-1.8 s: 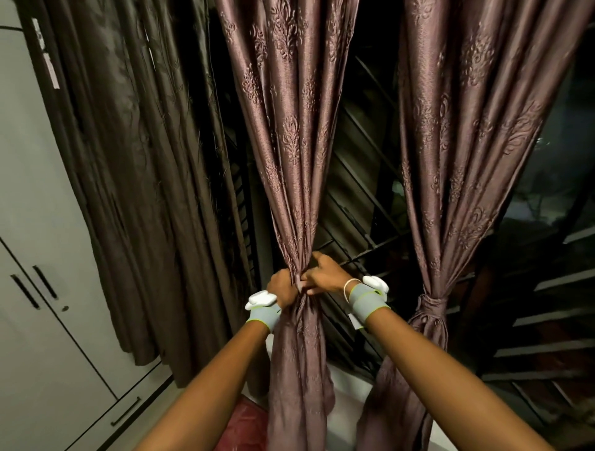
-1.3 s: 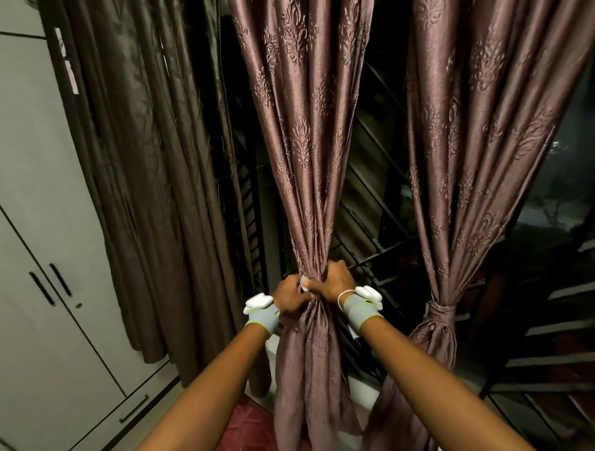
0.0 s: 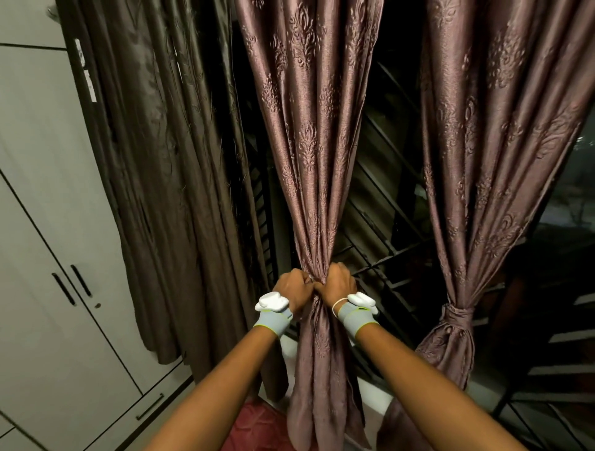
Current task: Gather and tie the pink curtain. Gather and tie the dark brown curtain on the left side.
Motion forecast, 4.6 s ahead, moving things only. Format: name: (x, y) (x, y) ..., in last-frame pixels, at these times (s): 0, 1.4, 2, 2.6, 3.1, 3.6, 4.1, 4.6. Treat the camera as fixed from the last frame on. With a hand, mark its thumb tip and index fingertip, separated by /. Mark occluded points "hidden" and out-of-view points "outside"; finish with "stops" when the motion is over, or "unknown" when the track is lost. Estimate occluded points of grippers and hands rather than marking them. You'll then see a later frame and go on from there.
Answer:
pink embossed curtain: (315, 205) (313, 202) (323, 203) (318, 205) (321, 206) (311, 205) (323, 190) (323, 190)
left hand: (313, 284)/(305, 293) (331, 285)/(308, 273) (334, 286)/(319, 270) (327, 285)/(313, 279) (332, 284)/(309, 274) (322, 279)/(300, 275) (263, 275)/(257, 275) (232, 235)/(217, 240)
right hand: (313, 284)/(328, 274) (325, 300)/(327, 278) (345, 281)/(346, 277) (323, 289)/(328, 285) (322, 293)/(332, 278) (315, 284)/(336, 272) (283, 274)/(290, 267) (236, 255)/(243, 244)

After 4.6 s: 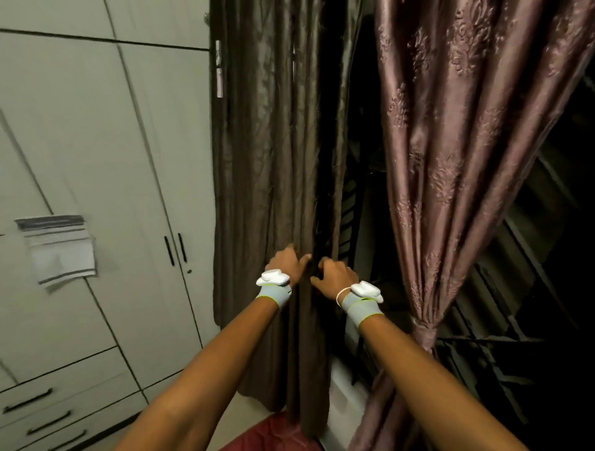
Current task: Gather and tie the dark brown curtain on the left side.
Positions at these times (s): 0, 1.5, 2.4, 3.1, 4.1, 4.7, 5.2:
dark brown curtain: (296, 200) (300, 186) (307, 188) (302, 192) stops
left hand: (312, 257)/(296, 256) (308, 244)/(294, 248) (324, 244)/(322, 241) (318, 239)/(317, 228) (312, 251)/(314, 249) (310, 241)/(304, 241) (308, 243)/(305, 244)
right hand: (311, 279)/(321, 268) (324, 249)/(330, 246) (335, 251)/(344, 249) (323, 257)/(331, 253) (312, 252)/(325, 247) (326, 257)/(334, 254) (300, 253)/(325, 241)

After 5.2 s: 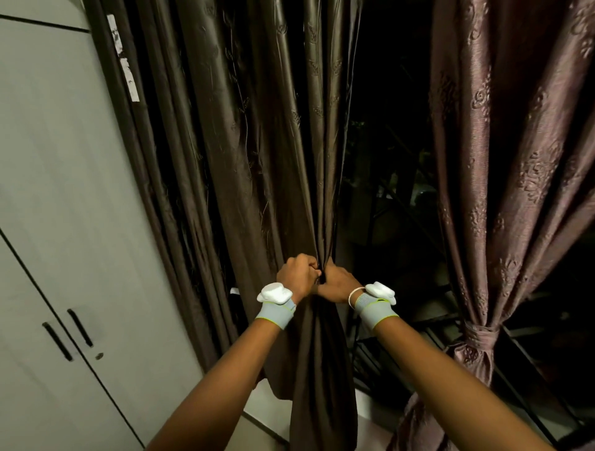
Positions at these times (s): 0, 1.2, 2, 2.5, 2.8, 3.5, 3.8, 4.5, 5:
dark brown curtain: (297, 214) (287, 209) (283, 213) (277, 215) (285, 213) (290, 212) (293, 211) (288, 213) (295, 213)
left hand: (318, 271)/(315, 273) (302, 267)/(294, 261) (279, 263)/(262, 269) (283, 276)/(277, 268) (283, 274)/(284, 280) (281, 261)/(271, 252) (288, 265)/(279, 273) (287, 274)/(289, 280) (287, 265)/(274, 274)
right hand: (311, 286)/(328, 261) (292, 291)/(314, 258) (303, 279)/(312, 276) (281, 284)/(290, 268) (294, 279)/(301, 269) (301, 282)/(304, 272) (304, 283)/(307, 272) (292, 282)/(302, 269) (305, 278)/(315, 274)

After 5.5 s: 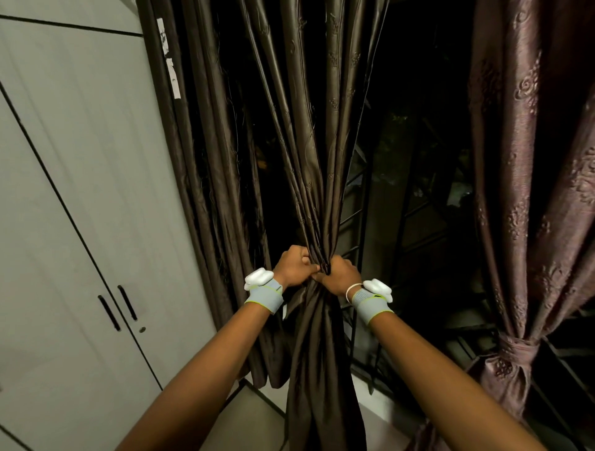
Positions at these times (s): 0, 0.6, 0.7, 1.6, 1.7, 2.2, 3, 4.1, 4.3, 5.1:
dark brown curtain: (321, 206) (332, 205) (333, 205) (333, 210) (336, 209) (332, 208) (331, 210) stops
left hand: (316, 268)/(308, 268) (348, 247)/(345, 259) (345, 245)/(345, 259) (348, 256)/(336, 255) (338, 264)/(333, 265) (314, 290)/(320, 284) (315, 285)/(315, 287) (338, 290)/(338, 272) (340, 294)/(339, 280) (341, 281)/(326, 274)
right hand: (313, 276)/(330, 266) (327, 274)/(339, 268) (324, 276)/(343, 276) (329, 265)/(324, 265) (328, 262)/(326, 266) (327, 264)/(325, 267) (322, 265)/(323, 267) (316, 263)/(319, 268) (331, 277)/(333, 270) (343, 274)/(351, 277)

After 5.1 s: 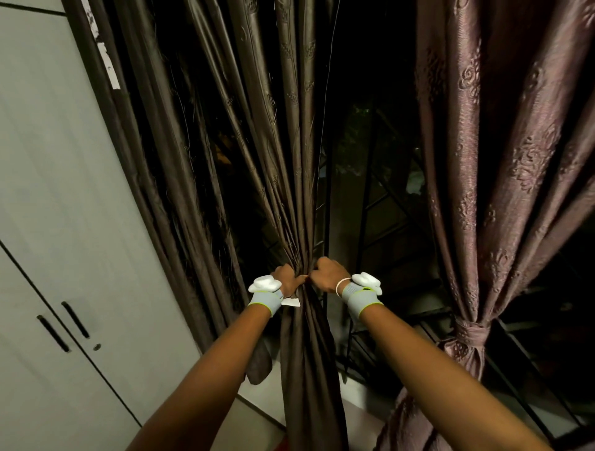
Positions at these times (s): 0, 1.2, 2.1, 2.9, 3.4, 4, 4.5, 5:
left hand: (307, 278)/(292, 272) (304, 281)/(287, 274) (300, 295)/(285, 281) (290, 285)/(283, 277) (303, 278)/(281, 272) (293, 276)/(278, 269) (311, 263)/(290, 273) (303, 273)/(286, 273)
right hand: (308, 272)/(317, 274) (307, 275)/(322, 273) (289, 280)/(312, 277) (293, 280)/(313, 271) (296, 281)/(311, 275) (285, 307)/(290, 277) (283, 292)/(312, 261) (300, 283)/(304, 261)

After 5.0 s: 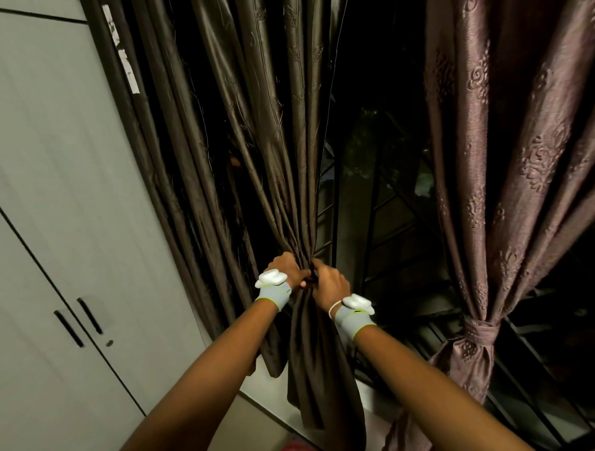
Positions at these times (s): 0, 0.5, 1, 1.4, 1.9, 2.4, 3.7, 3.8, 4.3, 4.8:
left hand: (311, 272)/(294, 272) (316, 275)/(295, 263) (312, 281)/(302, 275) (304, 288)/(293, 278) (306, 285)/(292, 275) (306, 279)/(286, 271) (280, 278)/(275, 281) (268, 279)/(263, 284) (211, 280)/(202, 285) (186, 262)/(180, 266)
right hand: (309, 282)/(312, 260) (326, 284)/(326, 275) (323, 277)/(327, 270) (314, 283)/(328, 268) (300, 294)/(312, 273) (299, 293)/(316, 272) (288, 275)/(293, 270) (280, 277)/(283, 266) (230, 275)/(233, 259) (199, 252)/(217, 246)

